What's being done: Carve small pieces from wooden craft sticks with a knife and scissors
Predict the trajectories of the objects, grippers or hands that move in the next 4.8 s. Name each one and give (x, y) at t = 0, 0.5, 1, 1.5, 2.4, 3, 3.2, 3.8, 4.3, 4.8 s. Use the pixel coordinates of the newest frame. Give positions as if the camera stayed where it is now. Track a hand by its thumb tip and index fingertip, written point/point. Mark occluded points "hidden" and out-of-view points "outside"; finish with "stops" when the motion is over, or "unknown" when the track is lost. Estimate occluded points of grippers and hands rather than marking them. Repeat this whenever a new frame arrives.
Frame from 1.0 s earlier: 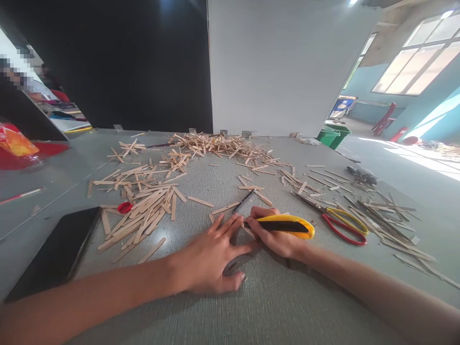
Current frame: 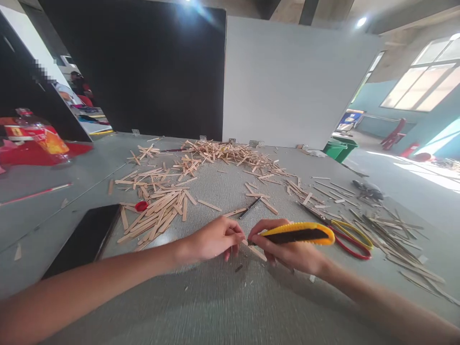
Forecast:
yellow and black utility knife: (296, 233) (336, 216) (300, 249) (312, 262) (273, 271) (272, 269) (272, 269) (271, 268) (271, 265) (265, 265)
marked wooden craft stick: (254, 249) (254, 208) (278, 230) (255, 274) (253, 259) (255, 257) (256, 257) (256, 257) (254, 255) (252, 256)
left hand: (253, 235)/(245, 248) (245, 204)/(238, 216) (257, 221)/(252, 241) (248, 263)/(247, 272) (247, 253)/(237, 264) (247, 255)/(238, 267) (249, 256)/(238, 266) (248, 256)/(237, 265) (253, 262)/(241, 268) (250, 266)/(242, 267)
right hand: (252, 238)/(250, 244) (287, 202)/(277, 199) (307, 239)/(308, 227) (304, 256)/(308, 267) (287, 282)/(271, 265) (292, 280)/(274, 263) (291, 280)/(273, 263) (292, 280)/(274, 263) (289, 268)/(280, 269) (289, 263)/(281, 269)

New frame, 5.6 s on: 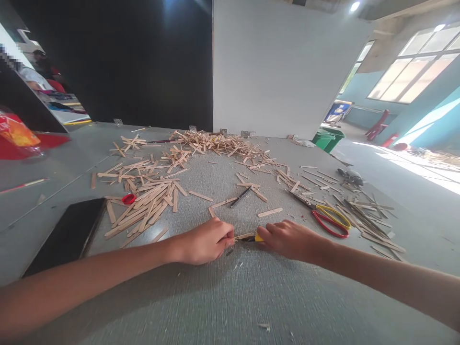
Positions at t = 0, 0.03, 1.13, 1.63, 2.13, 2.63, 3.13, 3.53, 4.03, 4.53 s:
yellow and black utility knife: (259, 238) (258, 237) (251, 237) (249, 237) (255, 237) (255, 245) (256, 240) (251, 245) (248, 248) (258, 244)
marked wooden craft stick: (241, 237) (241, 236) (237, 232) (236, 229) (238, 232) (236, 238) (238, 237) (232, 238) (235, 236) (242, 236)
left hand: (239, 250)/(234, 250) (239, 251)/(233, 250) (237, 250)/(234, 244) (236, 248)/(233, 241) (238, 244)/(235, 241) (234, 255)/(245, 242) (240, 248)/(245, 235) (236, 259)/(248, 237) (239, 253)/(247, 233) (240, 245)/(232, 252)
right hand: (263, 240)/(267, 241) (264, 239)/(267, 241) (267, 235)/(264, 241) (268, 235)/(262, 240) (261, 236)/(262, 238) (271, 249)/(255, 238) (261, 243)/(262, 240) (270, 245)/(262, 248) (274, 247)/(264, 252) (278, 249)/(270, 249)

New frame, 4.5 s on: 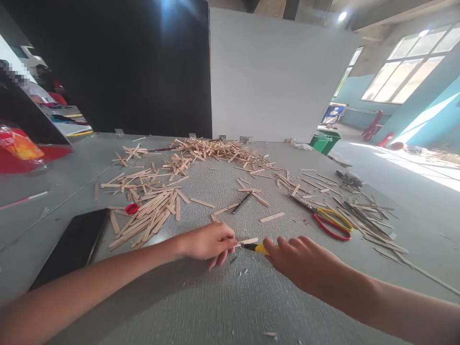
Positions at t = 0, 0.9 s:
left hand: (243, 251)/(236, 258) (243, 266)/(239, 262)
right hand: (281, 253)/(273, 254) (271, 247)/(271, 245)

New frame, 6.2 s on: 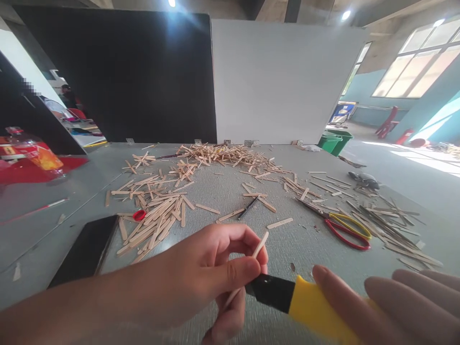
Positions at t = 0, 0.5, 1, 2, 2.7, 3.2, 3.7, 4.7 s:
yellow and black utility knife: hidden hidden hidden (283, 268) (285, 269) (275, 261) (273, 261) (271, 260)
marked wooden craft stick: (250, 263) (226, 194) (255, 234) (258, 253) (258, 253) (256, 249) stops
left hand: (280, 252)/(264, 275) (242, 193)/(241, 212) (258, 229)/(250, 232) (256, 253)/(247, 263) (253, 251)/(245, 263) (257, 252)/(247, 263) (258, 253)/(250, 266) (257, 254)/(252, 264)

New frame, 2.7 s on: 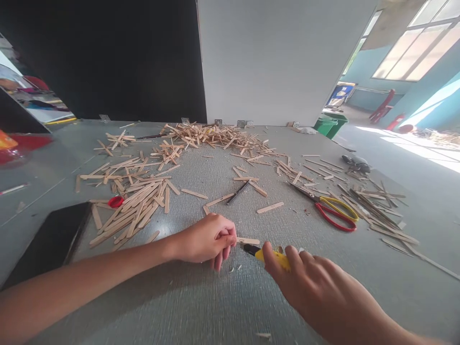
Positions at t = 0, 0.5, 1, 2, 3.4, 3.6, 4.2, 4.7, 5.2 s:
yellow and black utility knife: (272, 257) (262, 247) (260, 248) (258, 246) (265, 238) (265, 227) (257, 219) stops
marked wooden craft stick: (244, 241) (243, 237) (242, 236) (241, 234) (241, 227) (242, 226) (239, 222) stops
left hand: (240, 239)/(230, 252) (243, 240)/(232, 251) (245, 240)/(236, 254) (244, 242)/(238, 251) (237, 232)/(227, 248) (237, 231)/(229, 246) (239, 243)/(236, 241) (239, 244)/(236, 239) (240, 236)/(236, 237)
right hand: (295, 265)/(269, 248) (283, 242)/(273, 242) (279, 242)/(272, 241) (281, 242)/(270, 243) (273, 242)/(269, 232) (267, 234)/(271, 228) (263, 222)/(266, 219) (259, 221)/(263, 218) (259, 220)/(263, 219)

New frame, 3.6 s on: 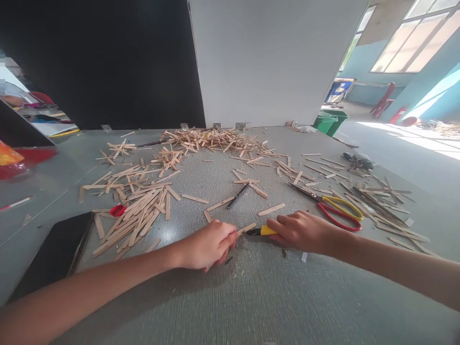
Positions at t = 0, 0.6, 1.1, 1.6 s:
yellow and black utility knife: (267, 231) (259, 223) stops
marked wooden craft stick: (243, 231) (241, 226) stops
left hand: (238, 236)/(230, 252) (241, 248)/(238, 245) (241, 249)/(238, 244) (242, 240)/(238, 242)
right hand: (269, 238)/(273, 232) (264, 225)/(267, 222) (261, 225)/(264, 221) (260, 224)/(265, 222)

